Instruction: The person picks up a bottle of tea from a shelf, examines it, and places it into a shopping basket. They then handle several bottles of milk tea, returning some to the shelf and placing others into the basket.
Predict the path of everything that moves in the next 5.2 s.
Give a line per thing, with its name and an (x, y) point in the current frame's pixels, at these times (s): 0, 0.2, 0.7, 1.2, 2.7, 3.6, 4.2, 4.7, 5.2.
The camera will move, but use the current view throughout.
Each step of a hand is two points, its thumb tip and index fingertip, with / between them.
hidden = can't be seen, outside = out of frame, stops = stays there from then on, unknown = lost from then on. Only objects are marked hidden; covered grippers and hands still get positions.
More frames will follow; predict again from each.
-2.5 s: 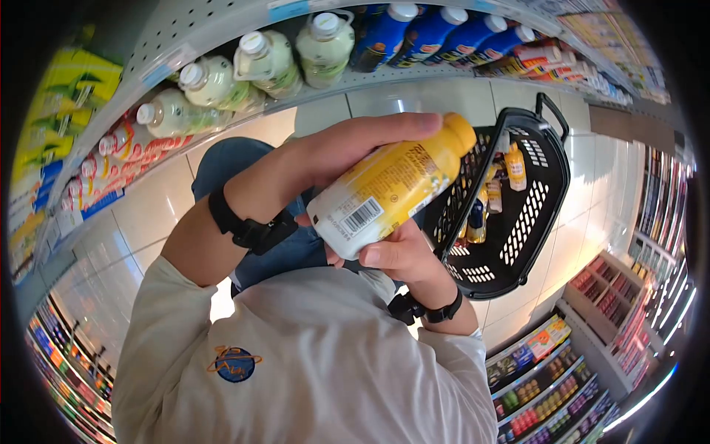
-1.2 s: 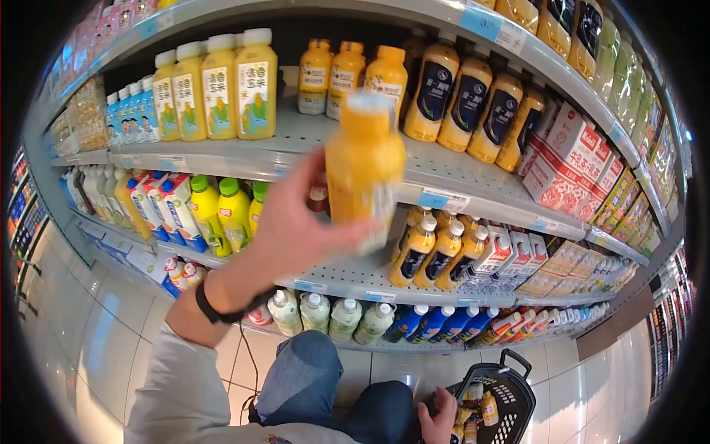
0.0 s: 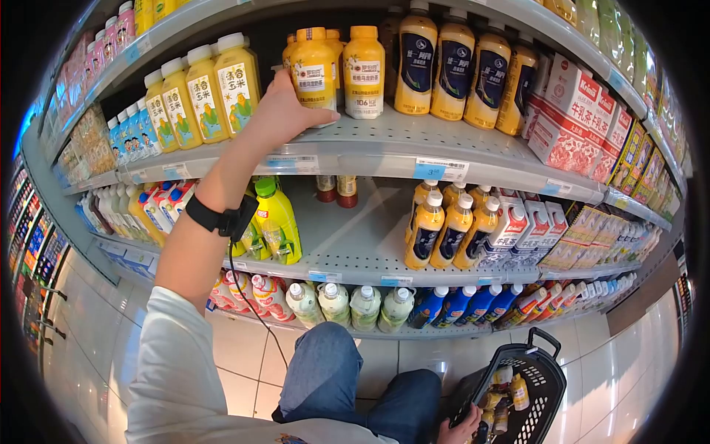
yellow and white milk tea bottle: (519, 392) (519, 392) (519, 392) (519, 392) (536, 397) (434, 366) (413, 336) (271, 59) (288, 79)
left hand: (334, 112)/(300, 80) (334, 114)/(301, 79) (341, 112)/(310, 86) (316, 139)/(298, 104) (367, 333)/(377, 326) (451, 340)/(457, 342) (412, 354)/(414, 300) (301, 76)/(258, 20) (308, 71)/(280, 29)
right hand: (450, 421)/(475, 406) (452, 421)/(476, 405) (451, 420)/(476, 405) (506, 413)/(516, 406) (537, 401)/(531, 394) (439, 377)/(421, 348) (390, 368)/(441, 337) (434, 365)/(464, 344) (439, 368)/(464, 348)

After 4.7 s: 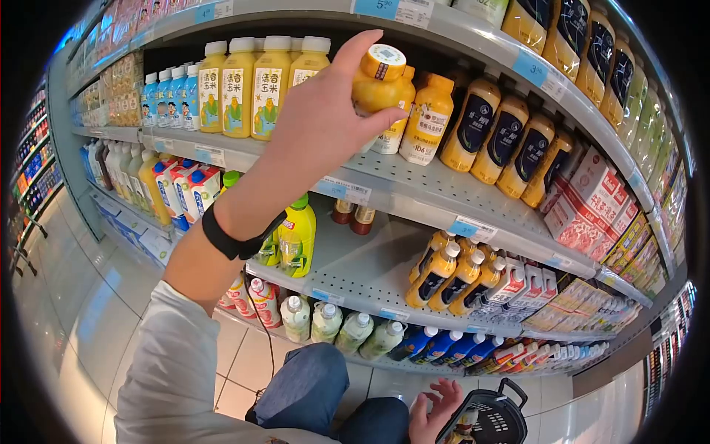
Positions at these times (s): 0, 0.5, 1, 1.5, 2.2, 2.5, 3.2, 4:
yellow and white milk tea bottle: (376, 89) (369, 108) (355, 112) (355, 108) hidden hidden hidden hidden
yellow and white milk tea bottle: hidden hidden hidden hidden outside outside outside (497, 438)
left hand: (398, 117)/(376, 43) (388, 106)/(378, 55) (354, 106)/(375, 51) (348, 92)/(362, 63) (341, 322)/(375, 310) (339, 346)/(364, 338) (322, 338)/(342, 327) (404, 412)/(422, 401)
right hand: (421, 398)/(452, 382) (425, 401)/(451, 386) (436, 404)/(459, 392) (444, 406)/(464, 393) outside outside outside outside

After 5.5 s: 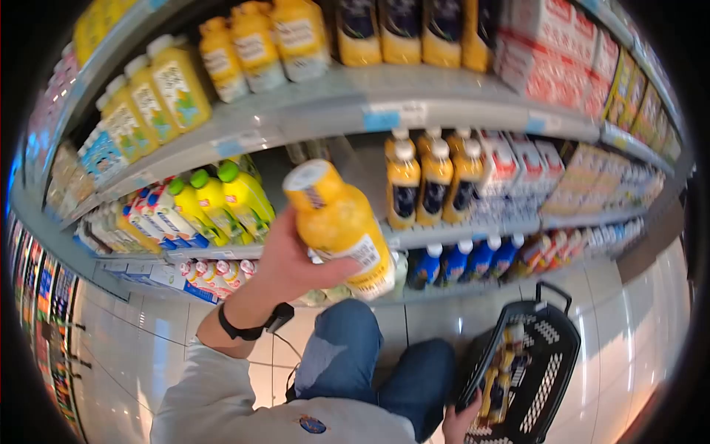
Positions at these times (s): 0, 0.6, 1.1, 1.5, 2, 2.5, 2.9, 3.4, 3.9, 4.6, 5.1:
yellow and white milk tea bottle: (338, 230) (286, 39) (286, 43) (290, 41) hidden hidden hidden hidden hidden hidden (292, 43)
yellow and white milk tea bottle: (510, 335) (510, 335) (510, 335) (510, 335) (510, 335) (510, 335) (511, 331) (536, 360) (466, 340) (457, 341) (442, 335)
left hand: (355, 266)/(346, 202) (293, 34)/(284, 13) (294, 58)/(278, 44) (296, 70)/(293, 65) (218, 104)/(232, 80) (330, 273)/(339, 242) (304, 284)/(308, 255) (406, 361)/(427, 331) (466, 327)/(475, 327) (469, 332)/(468, 337) (440, 357)/(440, 304)
right hand: (453, 405)/(479, 389) (449, 406)/(479, 390) (451, 407)/(479, 390) (452, 407)/(479, 390) (451, 404)/(478, 387) (521, 335)/(529, 337) (505, 331)/(521, 326) (550, 384)/(543, 370) (487, 365)/(446, 352) (444, 372)/(426, 346) (415, 366)/(454, 339)

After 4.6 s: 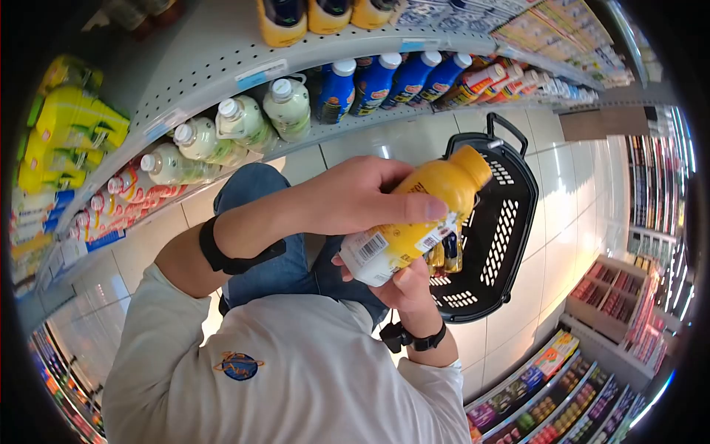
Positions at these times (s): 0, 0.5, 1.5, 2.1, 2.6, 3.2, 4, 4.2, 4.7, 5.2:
yellow and white milk tea bottle: (414, 216) (389, 213) hidden hidden hidden hidden hidden hidden hidden hidden
left hand: (438, 209)/(428, 204) (397, 268)/(380, 166) unknown
right hand: (403, 272)/(362, 222) (352, 257)/(404, 205) (398, 260)/(410, 240) (404, 258)/(405, 248) (406, 262)/(405, 251) (418, 268)/(424, 255) (410, 281)/(421, 262) (405, 293)/(413, 277) (393, 308)/(398, 296) (403, 279)/(421, 279)

